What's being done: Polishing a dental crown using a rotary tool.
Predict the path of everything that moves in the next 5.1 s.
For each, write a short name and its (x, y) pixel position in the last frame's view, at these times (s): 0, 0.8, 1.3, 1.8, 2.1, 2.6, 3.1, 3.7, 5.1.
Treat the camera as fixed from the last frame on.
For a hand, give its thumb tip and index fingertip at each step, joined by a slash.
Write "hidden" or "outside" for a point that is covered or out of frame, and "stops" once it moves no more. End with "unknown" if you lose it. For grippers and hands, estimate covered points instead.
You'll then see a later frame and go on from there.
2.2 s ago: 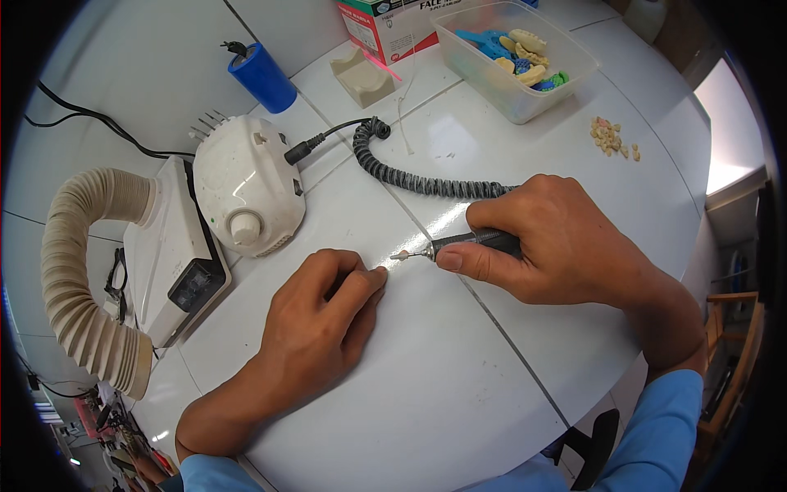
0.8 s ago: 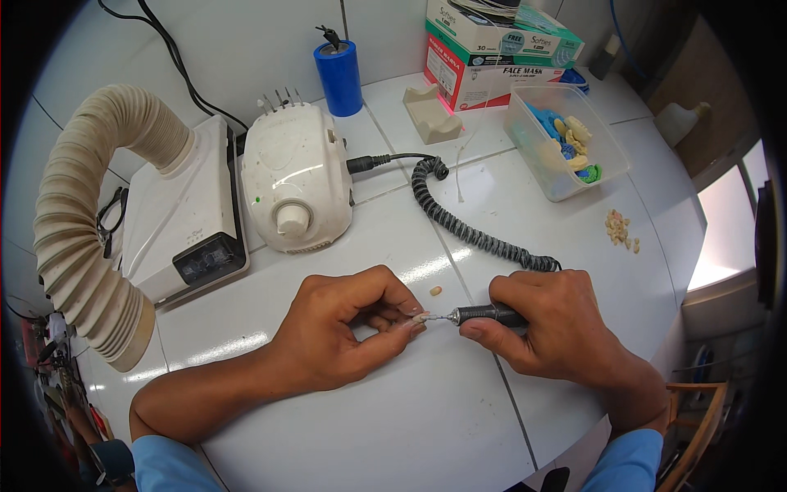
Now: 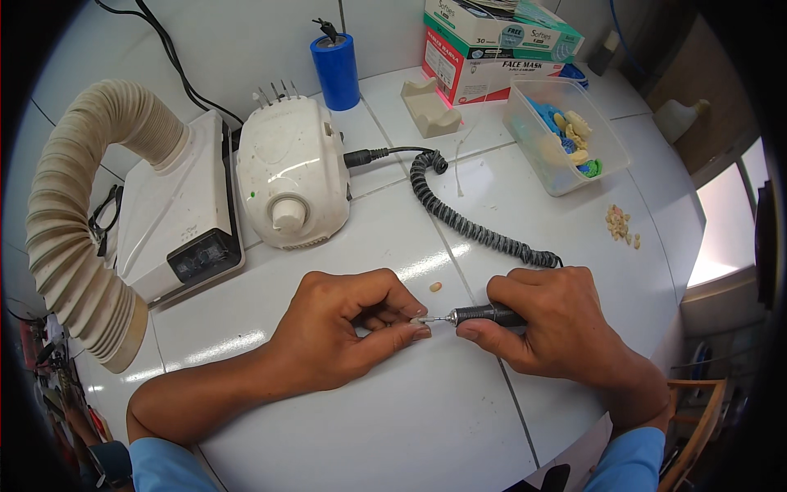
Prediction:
small ivory dental crown: (416, 317) (416, 317) (415, 315) (416, 326) (415, 327) (418, 332) stops

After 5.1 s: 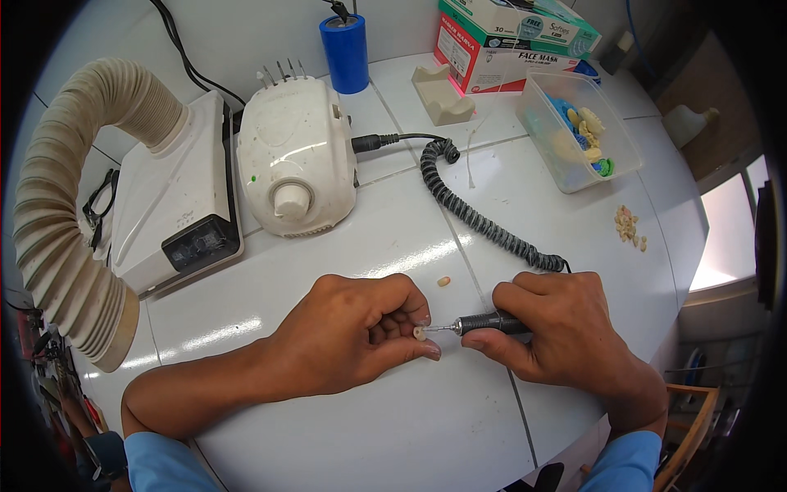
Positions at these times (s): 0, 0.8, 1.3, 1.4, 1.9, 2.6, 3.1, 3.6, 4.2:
black rotary tool handpiece: hidden (493, 327) (493, 324) (493, 325) (493, 328) (493, 324) (505, 317) (499, 316) (498, 316)
small ivory dental crown: (419, 332) (420, 331) (422, 329) (421, 330) (422, 330) (426, 329) (421, 314) stops
left hand: (432, 357)/(412, 327) (432, 358)/(413, 326) (428, 356)/(416, 322) (429, 358)/(415, 323) (429, 358)/(414, 322) (430, 359)/(419, 321) (427, 333)/(433, 307) (420, 332)/(414, 306) (424, 334)/(415, 309)

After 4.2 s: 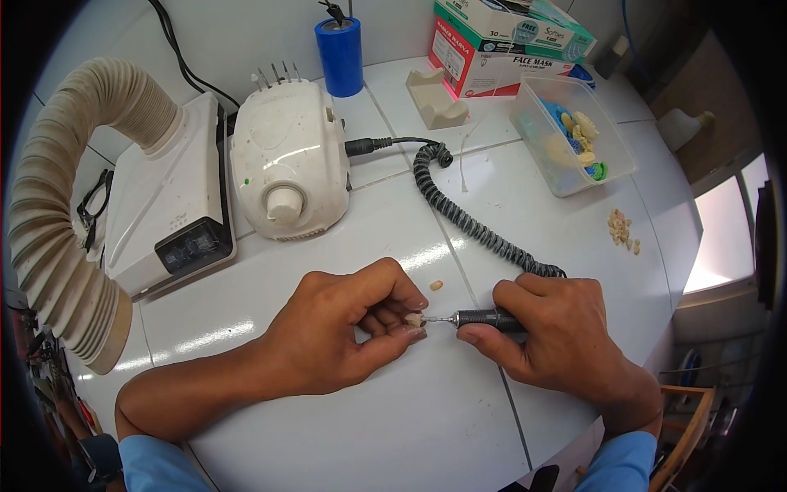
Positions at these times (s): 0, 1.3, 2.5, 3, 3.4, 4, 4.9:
left hand: (417, 338)/(408, 313) (411, 334)/(403, 316) (410, 337)/(401, 321) (409, 338)/(400, 323) (407, 338)/(389, 331) (414, 344)/(389, 342) (417, 344)/(390, 345)

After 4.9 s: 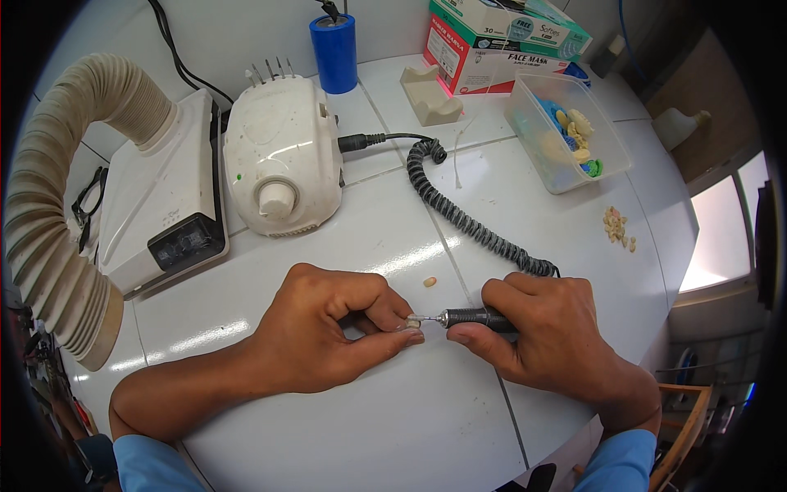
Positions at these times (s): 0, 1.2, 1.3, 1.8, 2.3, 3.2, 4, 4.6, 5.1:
left hand: (411, 342)/(384, 343) (409, 340)/(383, 338) (409, 339)/(383, 338) (411, 339)/(382, 307) (409, 338)/(383, 307) (409, 337)/(388, 299) (404, 334)/(394, 292) stops

